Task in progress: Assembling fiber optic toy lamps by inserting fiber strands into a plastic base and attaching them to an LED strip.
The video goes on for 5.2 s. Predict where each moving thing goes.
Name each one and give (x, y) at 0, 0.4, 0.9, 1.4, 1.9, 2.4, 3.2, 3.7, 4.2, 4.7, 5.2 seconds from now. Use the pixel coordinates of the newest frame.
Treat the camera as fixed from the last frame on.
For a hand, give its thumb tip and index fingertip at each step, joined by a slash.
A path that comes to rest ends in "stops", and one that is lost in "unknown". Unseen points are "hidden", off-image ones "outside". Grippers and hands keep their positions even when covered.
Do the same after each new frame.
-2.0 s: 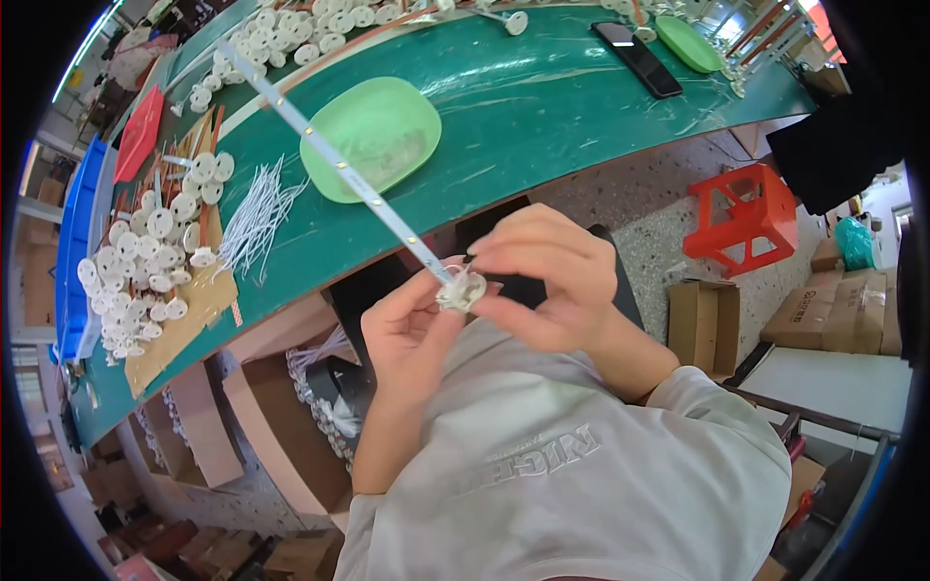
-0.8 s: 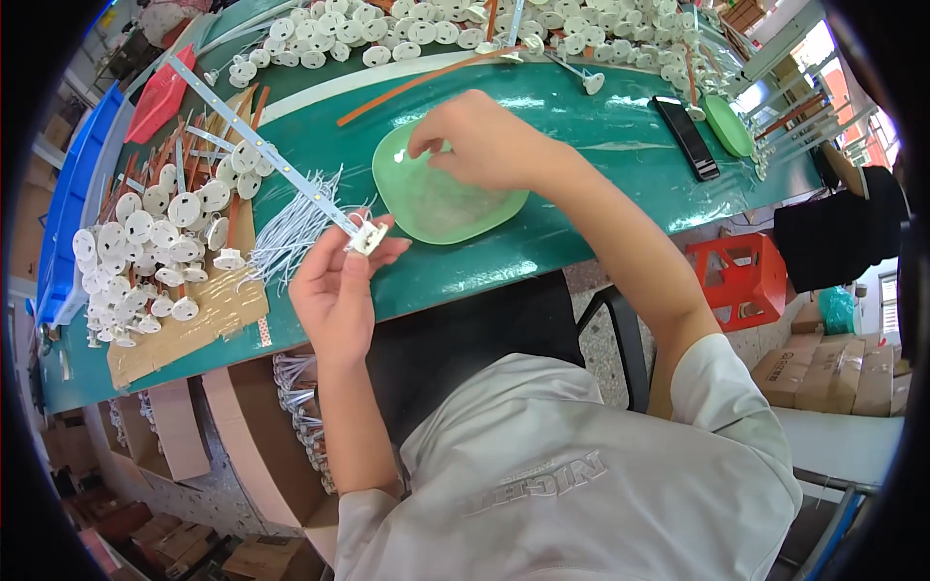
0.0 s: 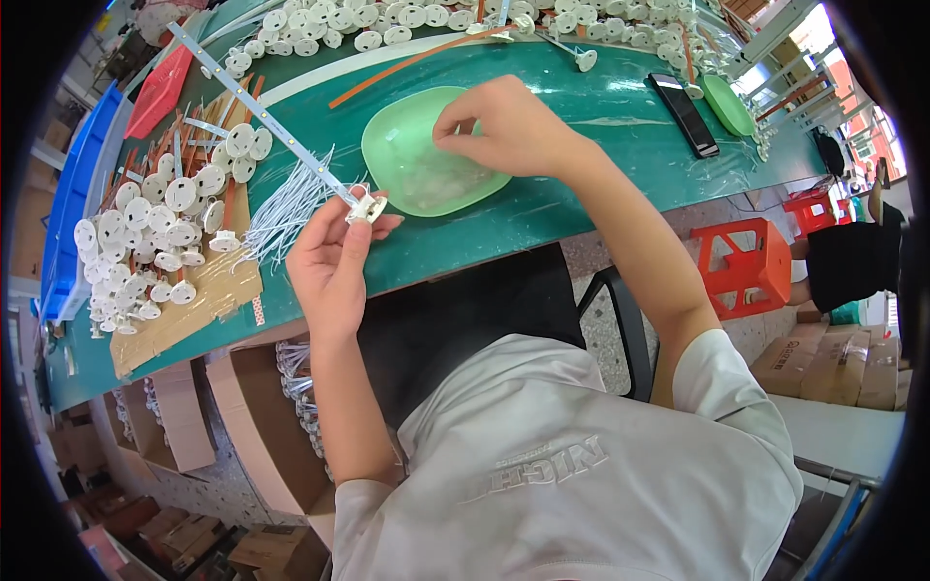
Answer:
LED strip with round white base: (276, 129) (290, 139) (388, 200) (459, 175) (458, 260) (420, 204) (383, 282) (426, 254) (90, 352) (51, 278) hidden
left hand: (362, 221)/(358, 185) (343, 246)/(371, 181) (360, 327)/(436, 229) (392, 296)/(476, 215) (518, 350)/(495, 221) (483, 314)/(470, 230) (466, 340)/(447, 254) (468, 331)/(456, 246) (209, 327)/(196, 296) (83, 334)/(76, 334) (151, 357)/(136, 349)
right hand: (452, 143)/(448, 138) (484, 172)/(477, 163) (509, 294)/(522, 288) (528, 306)/(545, 299) (567, 300)/(579, 295) (527, 307)/(534, 301) (519, 324)/(530, 316) (532, 317)/(540, 310) (466, 263)/(473, 256) (567, 147)/(572, 143) (480, 52)/(471, 35)

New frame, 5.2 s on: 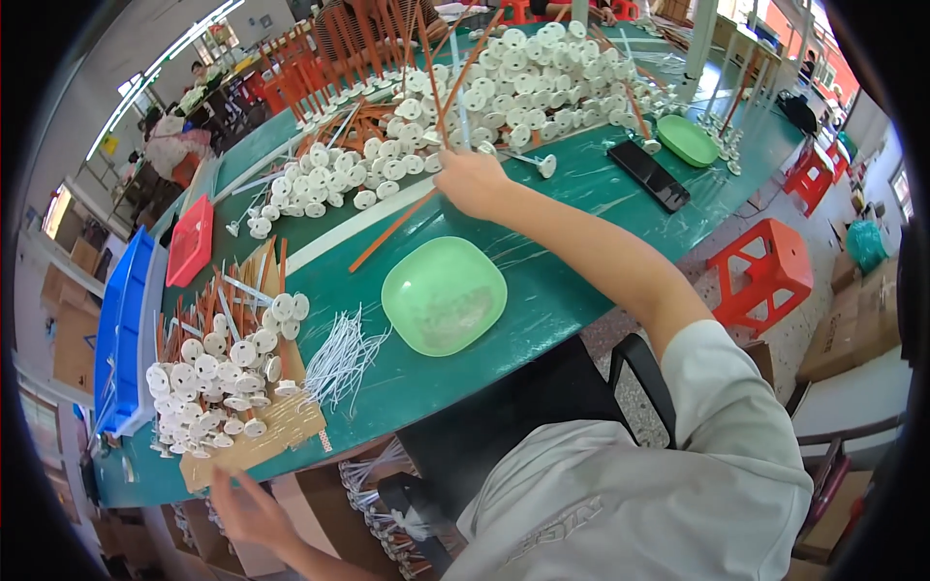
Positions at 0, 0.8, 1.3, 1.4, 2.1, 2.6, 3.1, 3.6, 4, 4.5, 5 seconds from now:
orange-backed LED strip with round white base: (407, 215) (552, 341) (456, 363) (455, 361) (372, 341) (310, 310) (292, 325) (379, 336) (409, 331) (416, 445) (436, 420)
left hand: (232, 478)/(216, 471) (566, 458)/(565, 410) (542, 450)/(524, 411) (542, 445)/(523, 410) (459, 428)/(439, 387) (399, 369)/(383, 344) (392, 376)/(375, 345) (411, 481)/(446, 410) (424, 491)/(476, 425) (517, 492)/(485, 408) (507, 478)/(511, 403)
right hand: (456, 188)/(445, 174) (588, 362)/(580, 351) (539, 442)/(554, 433) (538, 441)/(552, 430) (485, 416)/(478, 410) (442, 291)/(430, 293) (457, 312)/(442, 293) (526, 419)/(529, 402) (553, 448)/(566, 444) (569, 427)/(584, 431) (556, 428)/(565, 426)

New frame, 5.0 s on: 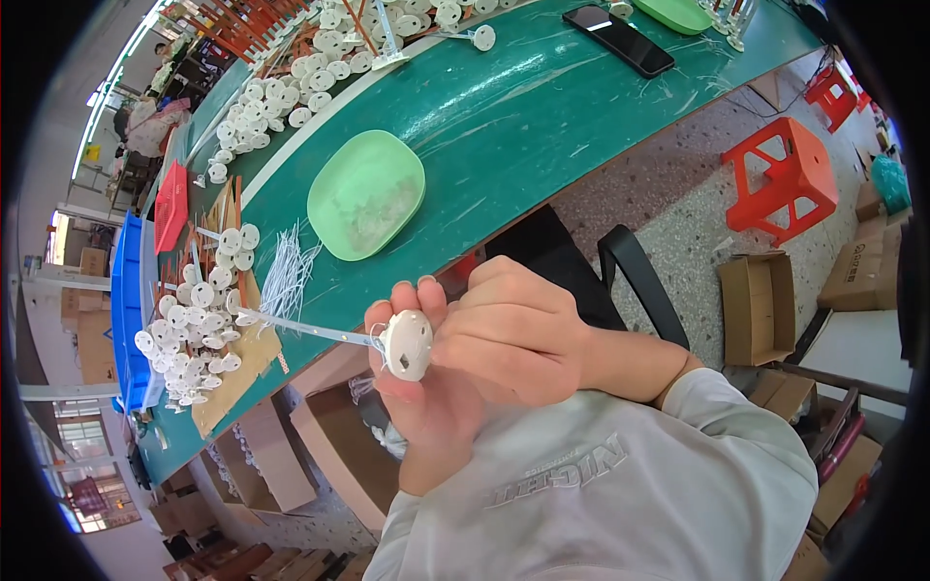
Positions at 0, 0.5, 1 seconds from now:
orange-backed LED strip with round white base: (323, 333) (284, 348) (227, 384)
left hand: (379, 402)/(376, 311) (371, 387)/(364, 306) (328, 404)/(306, 349)
right hand: (451, 341)/(442, 342) (423, 335)/(408, 338) (375, 375)/(356, 377)

